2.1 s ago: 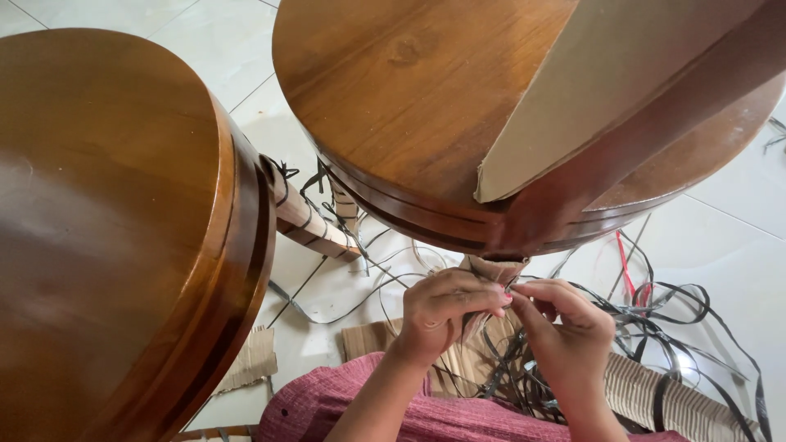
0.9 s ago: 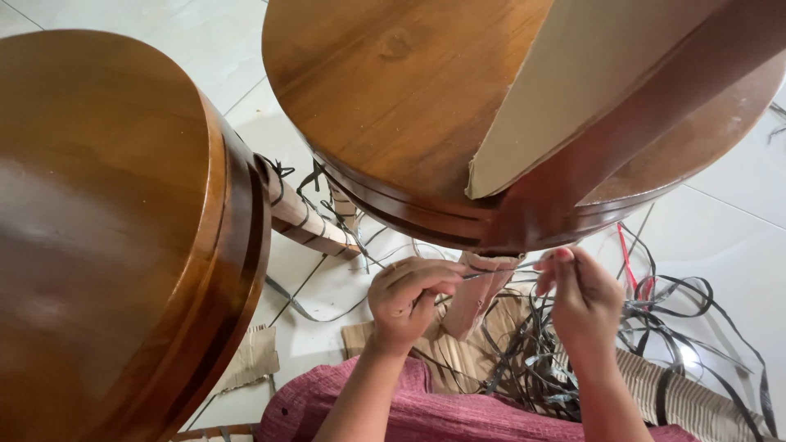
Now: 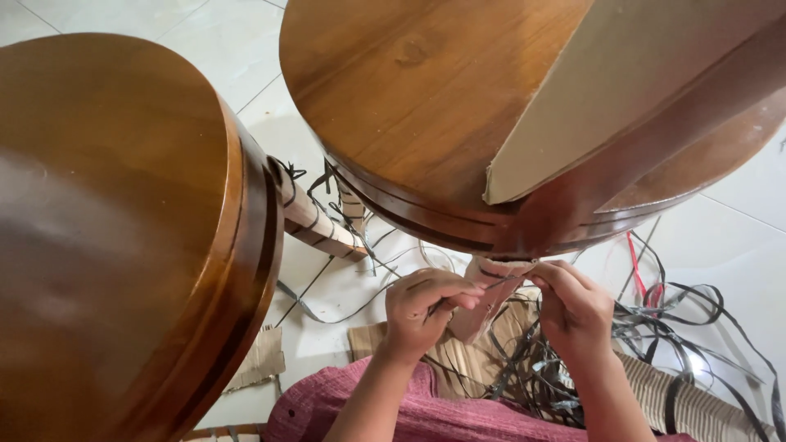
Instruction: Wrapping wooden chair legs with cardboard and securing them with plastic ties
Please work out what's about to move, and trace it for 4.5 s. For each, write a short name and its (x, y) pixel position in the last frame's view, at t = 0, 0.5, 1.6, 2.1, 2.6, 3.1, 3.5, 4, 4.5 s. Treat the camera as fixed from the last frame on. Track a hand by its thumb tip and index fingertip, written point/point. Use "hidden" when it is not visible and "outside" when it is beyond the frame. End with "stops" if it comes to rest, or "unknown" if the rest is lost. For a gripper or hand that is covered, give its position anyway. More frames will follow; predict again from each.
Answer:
black plastic tie: (501, 276) (503, 276) (522, 286) (522, 287) (519, 282) (519, 281) (521, 284) (517, 285) (514, 288)
small metal cutter blade: hidden (473, 302) (591, 318) (513, 294) (507, 293) (536, 323) hidden hidden hidden
left hand: (475, 291)/(482, 291) (486, 285)/(491, 283) (517, 296)/(522, 284) (512, 293)/(516, 283) (507, 294)/(513, 282) (498, 303)/(506, 273) (513, 303)/(512, 277) (516, 293)/(497, 269) (505, 301)/(502, 295)
right hand: (535, 271)/(521, 277) (539, 269)/(522, 277) (547, 321)/(520, 323) (537, 300)/(530, 294) (532, 296)/(527, 287) (542, 311)/(515, 296) (526, 294)/(516, 294) (540, 301)/(520, 294) (537, 295)/(523, 292)

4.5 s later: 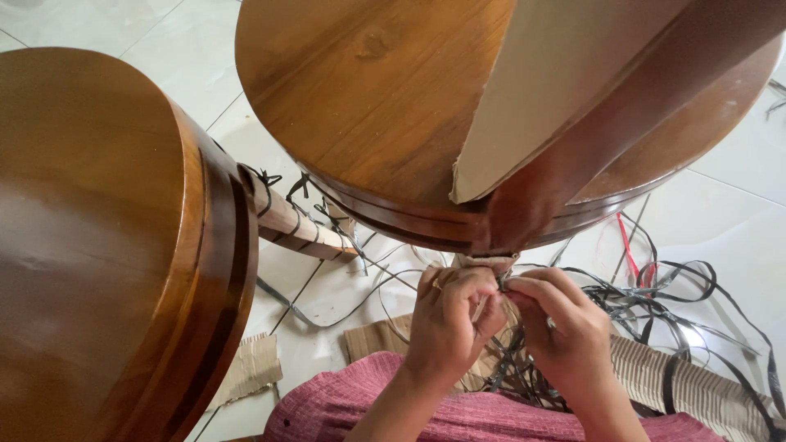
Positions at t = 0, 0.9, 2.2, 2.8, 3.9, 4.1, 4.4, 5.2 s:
black plastic tie: (501, 282) (483, 271) stops
black plastic tie: hidden hidden (482, 323) (489, 340) (527, 265) (509, 262) (506, 279) (498, 309)
left hand: (492, 297)/(488, 292) (477, 311)/(458, 273) (471, 365)/(457, 346) (490, 331)/(487, 335) (411, 314)/(408, 280) (450, 266)/(437, 236) (461, 260)/(467, 262) (473, 334)/(476, 327)
right hand: (524, 289)/(510, 287) (481, 321)/(496, 286) (483, 335)/(489, 323) (496, 358)/(492, 355) (540, 276)/(541, 273) (510, 275)/(506, 268) (507, 276)/(501, 275) (518, 325)/(516, 320)

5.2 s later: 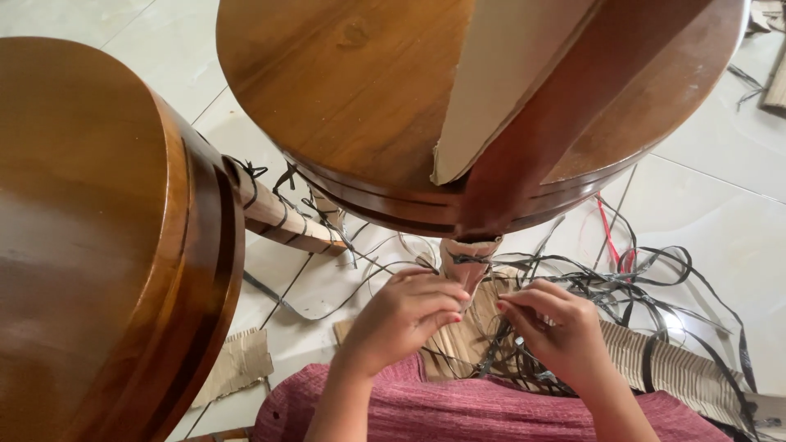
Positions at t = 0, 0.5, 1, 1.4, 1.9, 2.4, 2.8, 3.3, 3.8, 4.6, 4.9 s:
black plastic tie: (481, 295) (492, 300) (480, 296) (484, 301) (479, 285) (475, 289) (480, 282) (474, 305) (477, 310) (477, 283) (480, 282)
small metal cutter blade: hidden hidden (431, 334) (434, 328) (437, 319) (441, 320) (440, 317) (440, 322) (441, 311) (441, 317) (470, 297)
left hand: (458, 320)/(460, 313) (479, 304)/(488, 298) (471, 309)/(481, 300) (470, 301)/(471, 294) (469, 311)/(471, 312) (456, 301)/(468, 313) (462, 308)/(468, 310) (456, 304)/(470, 310) (455, 299)/(463, 301) (457, 301)/(467, 314) (464, 303)/(467, 318)
right hand: (501, 310)/(499, 305) (477, 329)/(476, 325) (492, 309)/(484, 302) (501, 317)/(497, 322) (472, 288)/(470, 291) (479, 297)/(475, 297) (500, 287)/(488, 286) (479, 306)/(472, 295) (489, 327)/(489, 318) (479, 303)/(475, 297) (480, 293)/(472, 303)

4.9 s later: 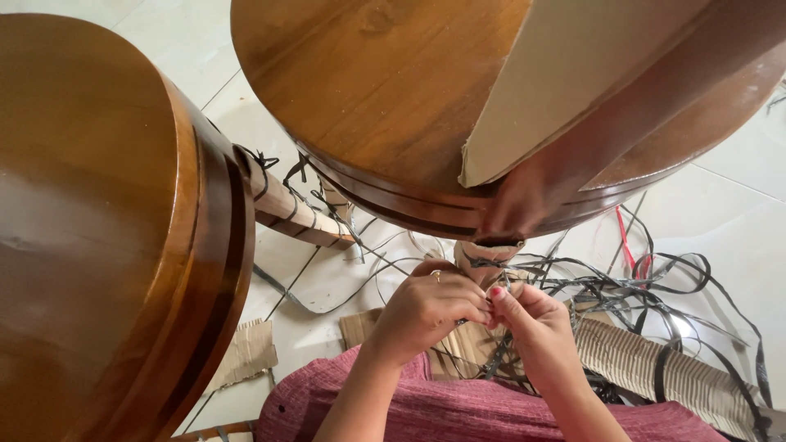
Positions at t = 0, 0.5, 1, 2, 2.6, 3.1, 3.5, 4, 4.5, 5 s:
black plastic tie: (499, 285) (485, 284) (478, 281) (488, 288) (493, 283) (500, 285) (508, 291) (506, 284) stops
small metal cutter blade: (487, 300) (530, 272) (539, 290) hidden hidden (538, 325) hidden hidden hidden hidden
left hand: (482, 306)/(485, 321) (453, 304)/(457, 309) (445, 282)/(445, 282) (502, 335)/(499, 334) (497, 309)/(499, 302) (485, 282)/(498, 279) (497, 291)/(506, 294) (498, 288)/(502, 280) (494, 293)/(502, 280) (490, 291)/(500, 281)
right hand: (498, 296)/(489, 305) (514, 270)/(508, 292) (516, 289)/(512, 301) (510, 297)/(506, 303) (500, 293)/(501, 294) (508, 295)/(505, 298) (508, 298)/(508, 304) (509, 313)/(508, 311) (506, 315)/(508, 302) (508, 295)/(507, 291)

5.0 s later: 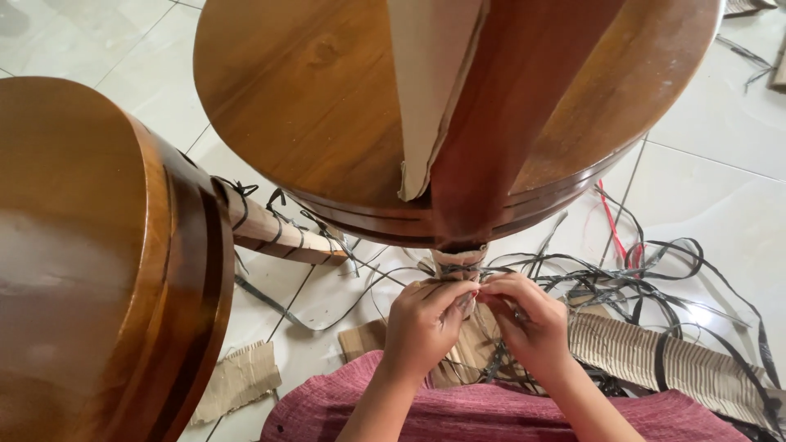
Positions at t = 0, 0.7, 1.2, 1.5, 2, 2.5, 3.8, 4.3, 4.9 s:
black plastic tie: (476, 289) (473, 285) (474, 285) (470, 285) (459, 286) stops
black plastic tie: hidden hidden hidden hidden hidden (502, 336) (501, 247) (483, 271) (480, 319)
small metal cutter blade: hidden hidden hidden hidden hidden hidden hidden (513, 282) (497, 279)
left hand: (468, 295)/(476, 284) (468, 312)/(471, 288) (471, 296)/(453, 282) (460, 289)/(452, 288) (463, 323)/(445, 319) (494, 394)/(487, 361) (432, 281)/(424, 251) (440, 269)/(443, 266) (464, 333)/(466, 327)
right hand: (487, 298)/(484, 294) (488, 293)/(491, 277) (482, 303)/(500, 284) (479, 297)/(493, 283) (530, 299)/(542, 268) (526, 313)/(520, 319) (522, 257)/(518, 252) (490, 274)/(485, 271) (496, 327)/(493, 326)

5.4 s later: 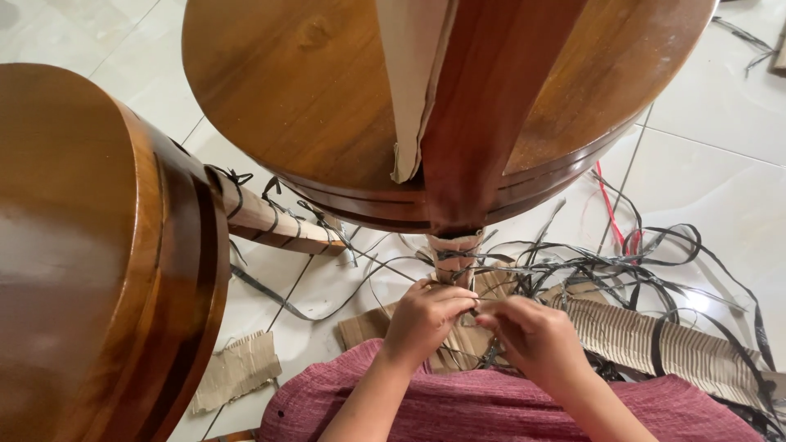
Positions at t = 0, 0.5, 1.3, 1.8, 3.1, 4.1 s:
black plastic tie: (475, 311) (473, 294) (474, 294) (466, 284) (478, 291) (472, 291)
small metal cutter blade: (483, 296) (472, 329) hidden hidden hidden hidden
left hand: (465, 304)/(476, 303) (470, 313)/(480, 312) (470, 316)/(477, 317) (456, 320)/(461, 319) (472, 287)/(471, 289) (476, 294)/(473, 289)
right hand: (482, 321)/(483, 309) (473, 301)/(471, 293) (488, 283)/(474, 297) (483, 252)/(484, 268) (489, 301)/(501, 314) (477, 292)/(475, 296)

